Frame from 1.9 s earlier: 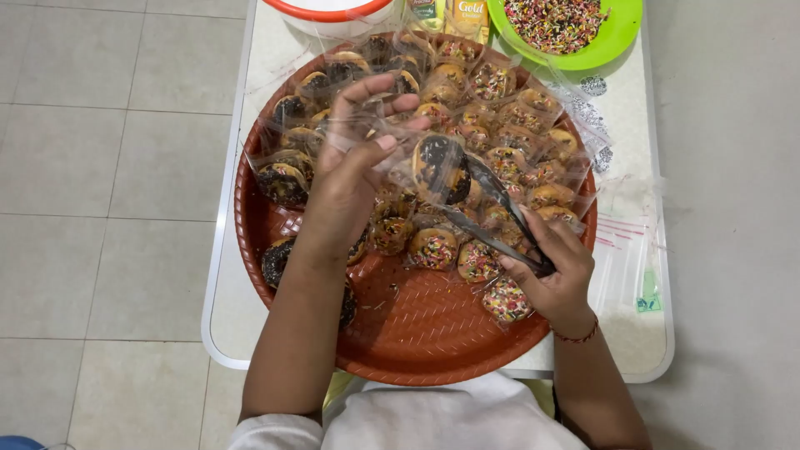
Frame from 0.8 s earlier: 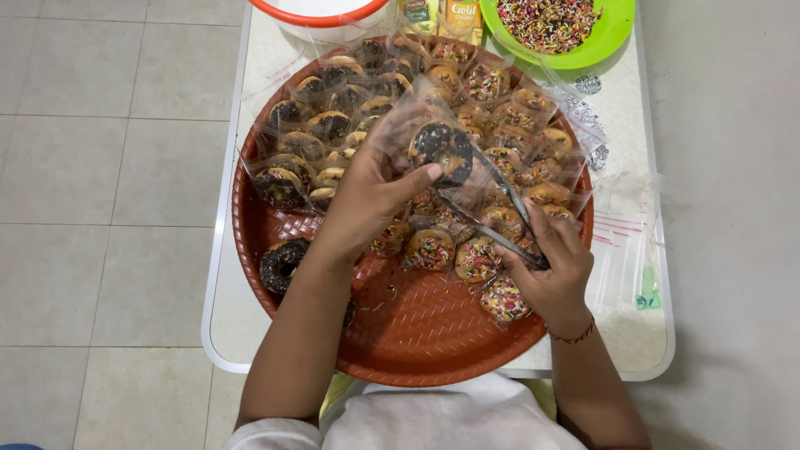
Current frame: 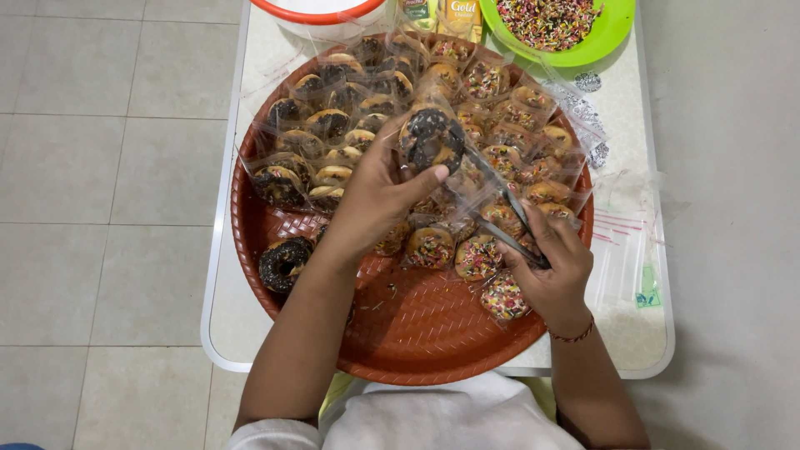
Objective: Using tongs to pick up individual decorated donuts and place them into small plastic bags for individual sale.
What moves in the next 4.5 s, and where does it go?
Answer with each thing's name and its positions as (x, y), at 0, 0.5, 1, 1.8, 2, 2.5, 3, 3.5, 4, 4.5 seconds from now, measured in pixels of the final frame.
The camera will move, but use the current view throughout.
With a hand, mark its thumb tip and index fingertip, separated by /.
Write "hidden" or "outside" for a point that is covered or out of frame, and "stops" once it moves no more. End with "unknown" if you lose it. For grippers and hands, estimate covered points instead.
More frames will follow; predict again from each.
metal tongs: (500, 215) (487, 221) (468, 257) (470, 256) (469, 253) (469, 252) (433, 308) (419, 307) stops
chocolate-topped donut: (431, 141) (374, 117) (267, 190) hidden hidden hidden hidden (273, 199) stops
small clear plastic bag: (438, 155) (388, 131) (278, 199) hidden hidden hidden hidden (269, 198) stops
small clear plastic bag: hidden hidden hidden hidden hidden hidden hidden hidden (591, 268) (633, 234)
left hand: (441, 178)/(425, 120) (385, 146)/(349, 109) (261, 219)/(262, 167) (257, 216)/(271, 204) (272, 204)/(286, 183) (299, 232)/(282, 214) (328, 217)/(332, 186) (360, 198)/(350, 217) (369, 199)/(373, 207) (346, 218)/(345, 227)
right hand: (503, 242)/(528, 203) (495, 246)/(525, 208) (477, 284)/(505, 230) (478, 281)/(495, 232) (477, 281)/(493, 232) (476, 274)/(488, 230) (452, 328)/(451, 291) (527, 286)/(528, 258) (581, 260)/(581, 244) (664, 235)/(669, 221)

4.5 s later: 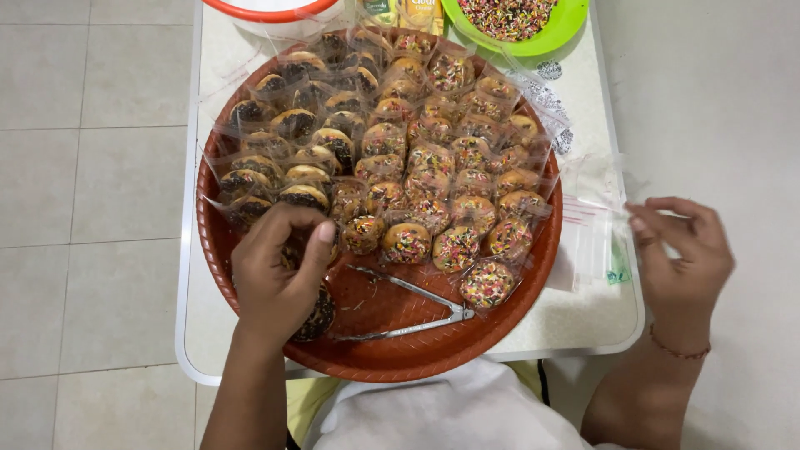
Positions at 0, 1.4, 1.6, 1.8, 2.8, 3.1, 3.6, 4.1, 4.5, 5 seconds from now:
metal tongs: (412, 309) (412, 309) (386, 312) (393, 312) (354, 285) (356, 293) (358, 308) (346, 287) (439, 227) (468, 184)
chocolate-topped donut: (316, 247) (316, 247) (316, 247) (316, 247) (316, 247) (316, 247) (316, 247) (316, 247) (369, 182) (411, 135)
small clear plastic bag: (606, 219) (291, 174) (284, 184) (275, 179) (272, 174) (270, 176) (265, 177) (263, 173) (248, 164) (369, 182)
left hand: (326, 223)/(325, 232) (281, 174)/(267, 185) (272, 182)/(264, 193) (256, 187)/(247, 199) (258, 185)/(253, 186) (253, 185)/(254, 187) (250, 186)/(247, 192) (247, 184)/(246, 185) (248, 177)/(251, 170) (355, 179)/(358, 174)
right hand: (635, 217)/(639, 204) (427, 346)/(422, 302) (417, 341)/(409, 277) (416, 335)/(421, 284) (393, 289)/(394, 300) (406, 298)/(406, 312) (410, 325)/(404, 281) (393, 290)/(385, 269) (487, 244)/(479, 213) (499, 201)/(500, 182)

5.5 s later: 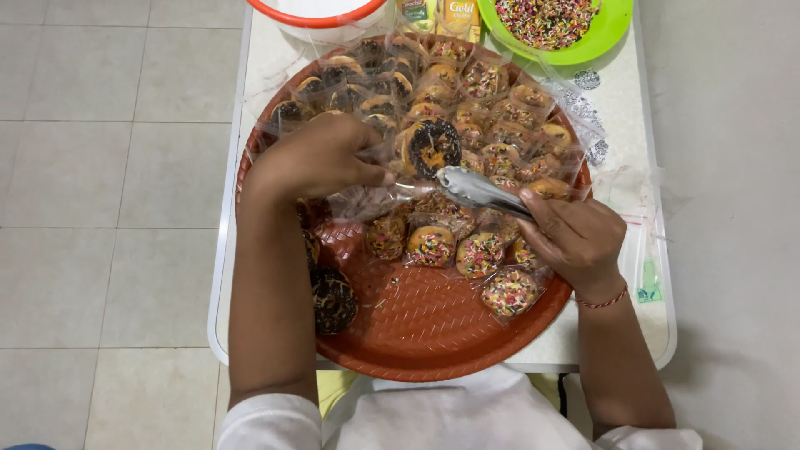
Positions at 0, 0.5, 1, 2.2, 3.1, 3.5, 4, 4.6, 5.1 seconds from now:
metal tongs: (488, 195) (488, 198) (480, 198) (493, 191) (496, 182) (500, 180) (516, 186) (470, 271) (448, 310)
chocolate-topped donut: (431, 148) (433, 150) (428, 149) (450, 134) (433, 122) (441, 122) (364, 72) (303, 239) (338, 237)
small clear plastic bag: (388, 190) (391, 180) (406, 170) (440, 119) (439, 130) (448, 132) (379, 75) (313, 236) (341, 235)
left hand: (381, 180)/(379, 176) (392, 173)/(394, 169) (395, 163)/(389, 168) (415, 127)/(424, 96) (436, 153)/(399, 91) (416, 108)/(421, 115) (368, 112)/(339, 61) (315, 256)/(296, 219) (339, 252)/(337, 228)
right hand: (524, 213)/(525, 195) (524, 215)/(524, 195) (519, 219)/(517, 202) (524, 212)/(540, 200) (523, 211)/(529, 194) (528, 210)/(535, 189) (535, 209)/(557, 189) (496, 294)/(491, 246) (470, 323)/(472, 305)

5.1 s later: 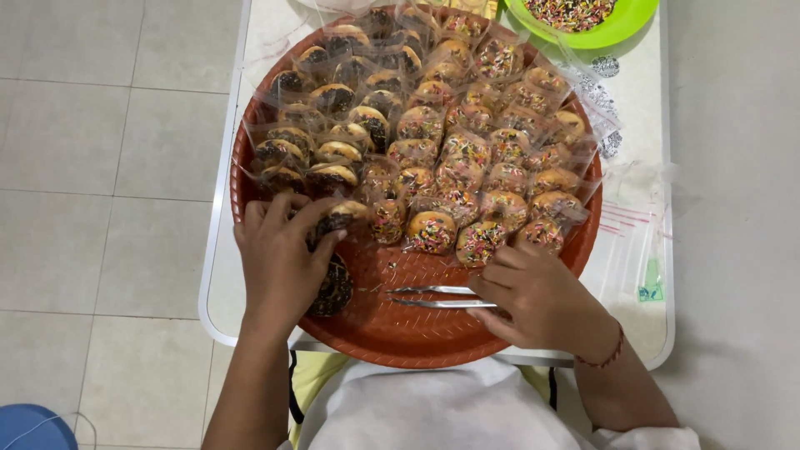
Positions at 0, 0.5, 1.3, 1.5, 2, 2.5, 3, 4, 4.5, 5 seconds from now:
chocolate-topped donut: (338, 216) (335, 200) stops
small clear plastic bag: (341, 215) (335, 200) stops
small clear plastic bag: hidden hidden hidden hidden (600, 271) (614, 265) (463, 186) (461, 198) (452, 212) (454, 212)
left hand: (338, 232)/(336, 207) (321, 214)/(308, 177) (436, 176)/(402, 110) (463, 179)/(447, 121) (445, 151)/(432, 102) (400, 134)/(379, 86) (455, 158)/(459, 163) (450, 177)/(450, 169) (452, 190)/(444, 183) (454, 182)/(454, 148)
right hand: (469, 312)/(472, 293) (464, 325)/(470, 302) (542, 273)/(560, 246) (645, 264)/(634, 254) (587, 273)/(595, 252) (634, 264)/(629, 249) (488, 191)/(482, 168) (489, 184)/(489, 181) (493, 221)/(474, 207) (471, 210)/(476, 209)

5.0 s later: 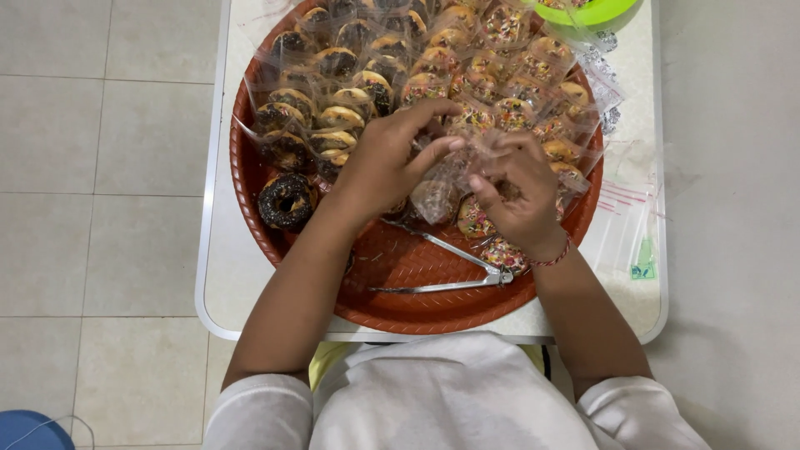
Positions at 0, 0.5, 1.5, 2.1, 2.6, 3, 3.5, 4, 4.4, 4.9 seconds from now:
small clear plastic bag: (458, 175) (496, 156) (481, 160) (476, 163) (470, 169) (477, 170) (476, 166) (472, 168) (478, 170) (469, 145)
left hand: (459, 142)/(460, 107) (474, 183)/(490, 131) (452, 177)/(482, 139) (449, 179)/(478, 140) (449, 180)/(476, 144) (448, 179)/(477, 144) (444, 181)/(472, 145) (443, 177)/(469, 148) (442, 193)/(473, 117) (424, 138)/(462, 90)
right hand: (475, 174)/(479, 174) (505, 181)/(475, 165) (475, 191)/(457, 166) (467, 200)/(455, 171) (459, 196)/(456, 169) (456, 193)/(457, 171) (452, 190)/(464, 180) (456, 192)/(461, 180) (453, 227)/(438, 192) (447, 197)/(454, 143)

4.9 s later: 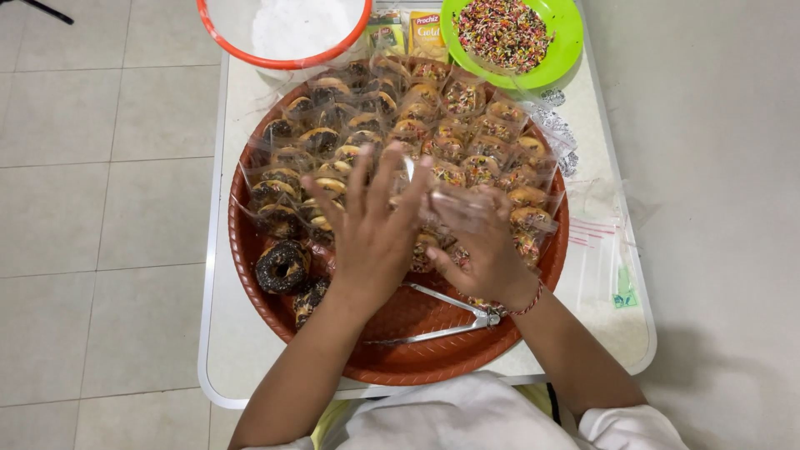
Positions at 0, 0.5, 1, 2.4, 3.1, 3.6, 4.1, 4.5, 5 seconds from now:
metal tongs: (442, 316) (442, 316) (442, 316) (452, 220) (459, 220) (458, 221) (460, 222) (455, 220) (452, 222)
chocolate-topped donut: (282, 267) (282, 267) hidden (388, 183) (396, 180) (396, 182) (395, 182) (394, 180) (378, 170)
small clear plastic bag: (440, 202) (424, 209) (269, 168) (288, 161) (331, 154) (347, 163) (369, 163) (371, 167) (362, 159)
left hand: (401, 198)/(426, 160) (425, 216)/(383, 144) (257, 161)/(223, 133) (296, 157)/(268, 126) (338, 159)/(313, 119) (363, 172)/(294, 96) (362, 185)/(338, 109) (371, 178)/(354, 128) (366, 172)/(346, 127)
right hand: (427, 248)/(426, 202) (413, 278)/(417, 213) (441, 331)/(440, 284) (470, 258)/(490, 215) (469, 255)/(486, 219) stops

